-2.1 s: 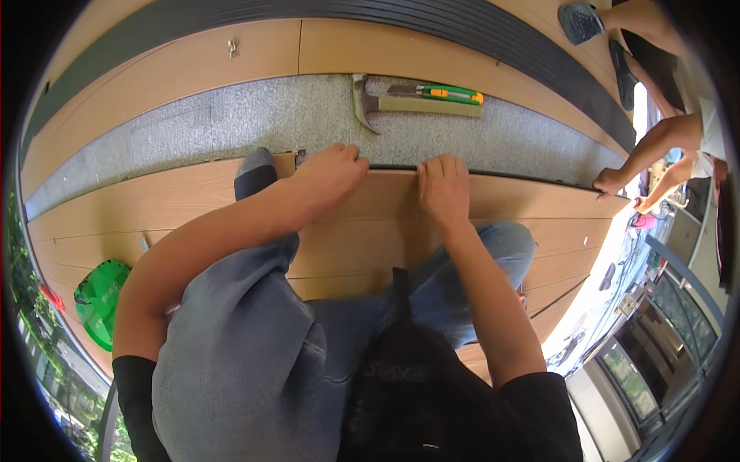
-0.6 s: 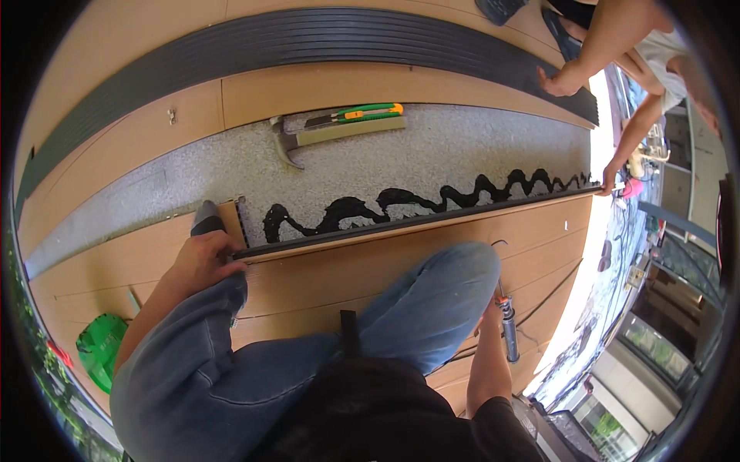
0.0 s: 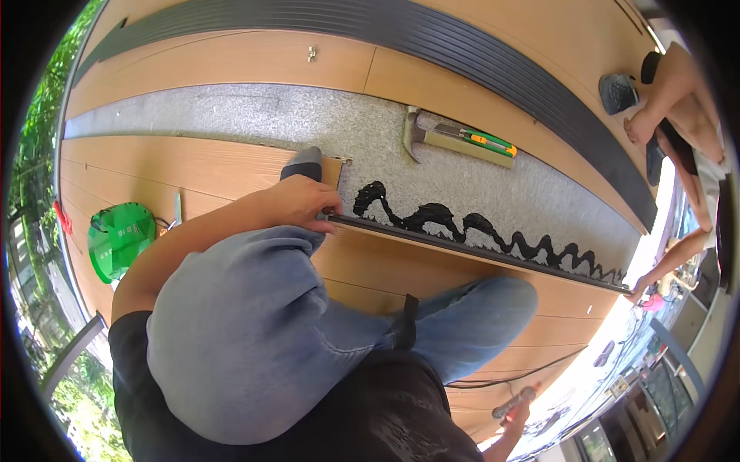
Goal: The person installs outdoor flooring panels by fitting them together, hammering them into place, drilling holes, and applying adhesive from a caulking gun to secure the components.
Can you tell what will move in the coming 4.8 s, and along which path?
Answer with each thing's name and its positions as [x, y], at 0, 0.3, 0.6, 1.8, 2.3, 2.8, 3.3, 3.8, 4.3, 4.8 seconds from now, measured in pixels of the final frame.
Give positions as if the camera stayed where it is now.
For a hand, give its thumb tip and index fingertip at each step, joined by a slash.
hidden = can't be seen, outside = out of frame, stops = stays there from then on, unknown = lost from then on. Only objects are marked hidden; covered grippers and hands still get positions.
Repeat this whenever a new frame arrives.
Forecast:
tan wood-look decking plank: [480, 254] [479, 257] [480, 259] [422, 246] [412, 239] [413, 242] [418, 243] [418, 243] [420, 244] [427, 245]
black caulking gun with orange handle: [515, 403] [570, 458] [629, 387] [498, 247] [503, 249] [510, 253] [502, 245] [508, 251] [502, 243] [510, 248]
right hand: [524, 395]/[520, 399] [503, 456]/[510, 454] outside/[497, 461] [566, 343]/[556, 315] [582, 349]/[579, 319] [583, 368]/[580, 337] [577, 362]/[572, 331] [571, 371]/[575, 333] [567, 364]/[568, 328] [581, 352]/[574, 325]

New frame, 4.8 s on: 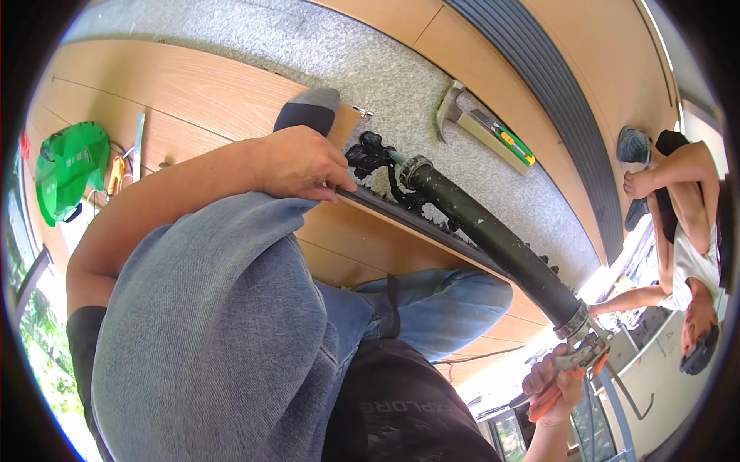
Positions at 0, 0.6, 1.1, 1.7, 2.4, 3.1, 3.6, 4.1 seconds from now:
tan wood-look decking plank: [445, 241] [458, 247] [478, 240] [502, 228] [510, 235] [485, 261] [472, 251] [465, 222]
black caulking gun with orange handle: [518, 262] [533, 311] [559, 457] [444, 437] [388, 379] [378, 390] hidden hidden
left hand: [330, 198]/[345, 188] [328, 198]/[345, 187] [299, 156]/[322, 142] [287, 119]/[305, 102] [297, 132]/[315, 116] [311, 168]/[330, 153] [323, 192]/[336, 177] [353, 156]/[363, 143]
right hand: [562, 372]/[558, 347] [584, 433]/[537, 385] outside [424, 432]/[432, 434] [355, 370]/[365, 375] [350, 364]/[354, 363] [495, 284]/[506, 277] [491, 232]/[495, 224]

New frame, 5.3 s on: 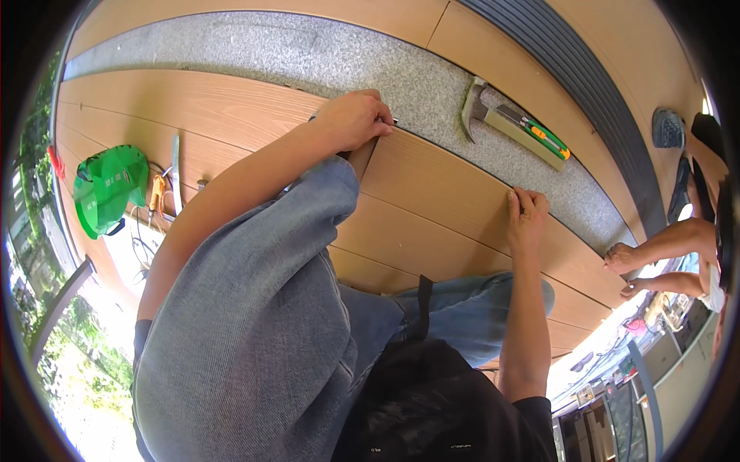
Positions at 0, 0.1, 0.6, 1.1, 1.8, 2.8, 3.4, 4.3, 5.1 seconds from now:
tan wood-look decking plank: [491, 214] [492, 213] [490, 207] [491, 211] [489, 211] [481, 205] [481, 212] [476, 212] [482, 205]
left hand: [388, 129]/[385, 123] [388, 129]/[383, 123] [387, 131]/[379, 111] [384, 138]/[378, 120] [391, 141]/[378, 115] [390, 150]/[384, 133] [426, 167]/[436, 153] [243, 100]/[243, 75] [291, 185]/[305, 166]
right hand: [510, 195]/[515, 188] [510, 194]/[515, 187] [508, 192]/[513, 186] [507, 195]/[511, 188] [506, 194]/[511, 189] [506, 197]/[511, 193] [500, 196]/[503, 185] [496, 205]/[504, 194] [482, 182]/[489, 174]

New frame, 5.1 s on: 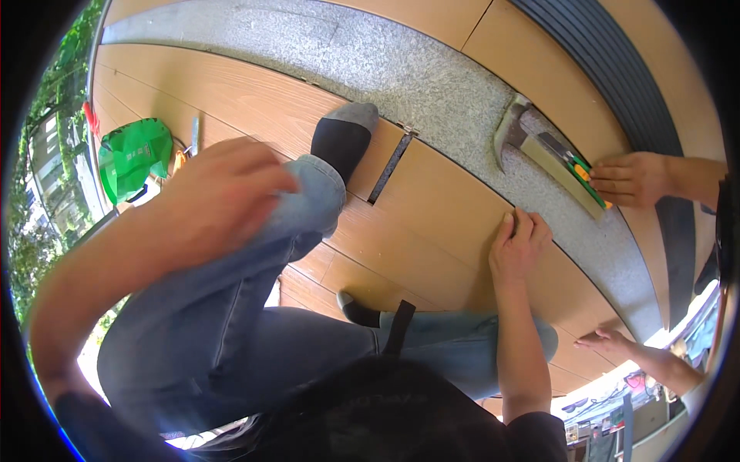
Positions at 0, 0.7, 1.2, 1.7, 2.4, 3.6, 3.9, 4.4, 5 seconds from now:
tan wood-look decking plank: [503, 243] [498, 234] [501, 241] [497, 237] [497, 239] [489, 238] [484, 234] [487, 241] [495, 237]
left hand: [277, 206]/[294, 188] [494, 198]/[491, 193] [497, 198]/[494, 193] [500, 198]/[497, 193] [469, 218]/[470, 211] [462, 213]/[460, 203] [459, 214]/[460, 203] [454, 199]/[454, 197] [450, 198]/[449, 196]
right hand: [508, 217]/[519, 210] [526, 218]/[533, 217] [529, 215]/[534, 213] [530, 211]/[536, 212] [531, 211]/[540, 212] [523, 199]/[528, 208] [520, 198]/[524, 206] [515, 195]/[520, 203] [489, 258]/[495, 223]

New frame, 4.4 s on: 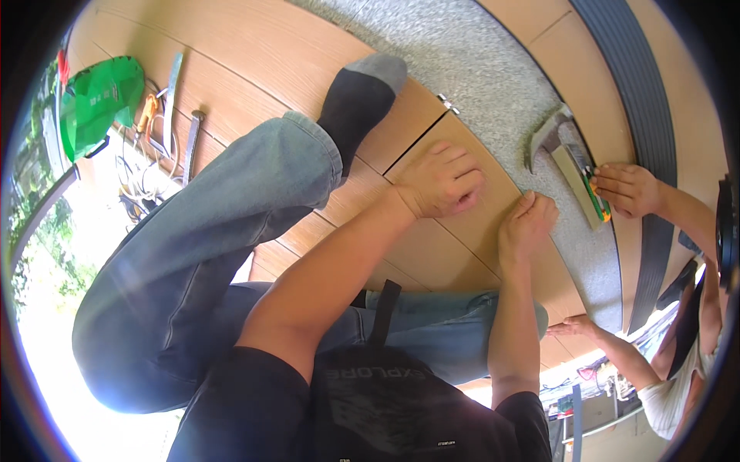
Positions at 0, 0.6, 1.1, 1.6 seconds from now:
right hand: [527, 190]/[529, 198] [487, 245]/[499, 212] [501, 254]/[512, 219] [470, 227]/[476, 194]

